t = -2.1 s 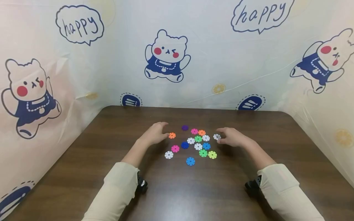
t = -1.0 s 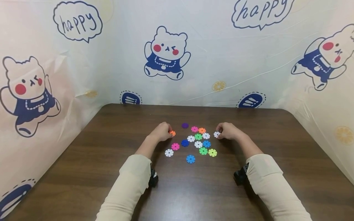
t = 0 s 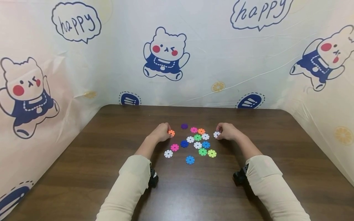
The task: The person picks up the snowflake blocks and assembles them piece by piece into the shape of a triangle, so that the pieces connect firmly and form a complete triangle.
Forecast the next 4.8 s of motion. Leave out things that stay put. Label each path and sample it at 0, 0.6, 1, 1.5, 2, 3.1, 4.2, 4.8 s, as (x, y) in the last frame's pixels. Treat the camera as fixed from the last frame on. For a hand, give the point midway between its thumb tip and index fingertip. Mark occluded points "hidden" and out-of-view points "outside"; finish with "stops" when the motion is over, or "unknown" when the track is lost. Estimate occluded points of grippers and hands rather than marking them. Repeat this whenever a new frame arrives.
orange snowflake block: (171, 133) (173, 132) (177, 132) (186, 133) (191, 133) (190, 133) (189, 131) (187, 129)
white snowflake block: (217, 134) (215, 133) (210, 133) (202, 134) (198, 134) (196, 133) (194, 131) (193, 129)
left hand: (166, 134) (166, 131) (171, 132) (180, 135) (185, 135) (183, 136) (183, 135) (181, 132)
right hand: (212, 136) (212, 133) (207, 132) (199, 133) (196, 134) (193, 133) (198, 135) (200, 144)

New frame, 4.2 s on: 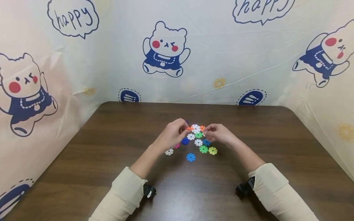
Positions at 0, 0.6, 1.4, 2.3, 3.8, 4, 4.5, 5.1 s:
blue snowflake block: (206, 142) (206, 141) (208, 142) (205, 131) (202, 127) stops
right hand: (199, 133) (201, 142) (204, 141) (202, 131) stops

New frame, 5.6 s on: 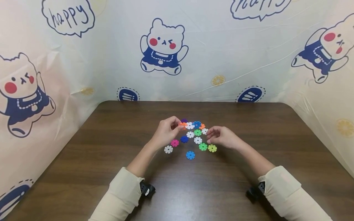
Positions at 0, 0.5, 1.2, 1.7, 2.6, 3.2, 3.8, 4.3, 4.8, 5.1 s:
yellow snowflake block: (212, 148) (212, 148) (213, 148) (214, 148) (208, 131) (205, 126) (203, 127) (202, 128) stops
right hand: (202, 139) (207, 147) (208, 148) (211, 146) (206, 131) (203, 127) (200, 128) (199, 129) stops

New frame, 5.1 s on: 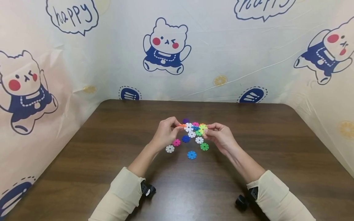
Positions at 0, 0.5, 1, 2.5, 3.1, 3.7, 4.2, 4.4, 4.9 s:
yellow snowflake block: (203, 128) (200, 132) (202, 130) (202, 127) (197, 130) (194, 129) (188, 127) stops
left hand: (177, 129) (177, 128) (176, 129) (178, 127) (189, 131) (185, 130) (179, 128) stops
right hand: (200, 130) (197, 132) (199, 130) (200, 127) (195, 131) (196, 130) (199, 144) stops

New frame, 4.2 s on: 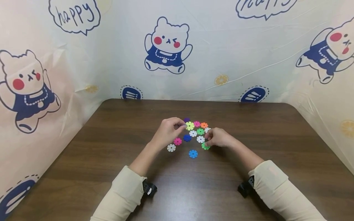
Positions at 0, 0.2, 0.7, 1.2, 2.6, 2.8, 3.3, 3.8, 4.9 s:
yellow snowflake block: (190, 126) (189, 125) (189, 125) (190, 128) (193, 131) (194, 131) (193, 132) (192, 133) (196, 120)
green snowflake block: (205, 146) (205, 146) (206, 144) (204, 133) (201, 128) (201, 129) (199, 130) (198, 132) (201, 128)
left hand: (181, 127) (180, 127) (180, 127) (181, 129) (184, 132) (185, 132) (183, 133) (183, 135) (169, 111)
right hand: (200, 143) (200, 146) (201, 145) (201, 134) (197, 130) (196, 131) (196, 132) (195, 130) (199, 125)

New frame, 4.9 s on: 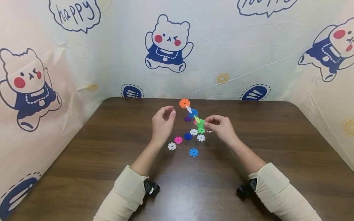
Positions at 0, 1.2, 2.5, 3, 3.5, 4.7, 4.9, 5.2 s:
orange snowflake block: (184, 103) (205, 92) (191, 90) (191, 91) (190, 91) (189, 93) stops
white snowflake block: (189, 109) (202, 99) (190, 98) (189, 98) (188, 98) (188, 100) stops
blue snowflake block: (194, 114) (199, 106) (189, 105) (188, 105) (187, 105) (188, 107) stops
yellow snowflake block: (197, 119) (198, 113) (188, 112) (187, 112) (187, 113) (188, 115) stops
green snowflake block: (201, 126) (196, 119) (187, 119) (187, 119) (187, 119) (188, 121) stops
left hand: (170, 110) (190, 118) (180, 118) (179, 118) (179, 118) (181, 120) stops

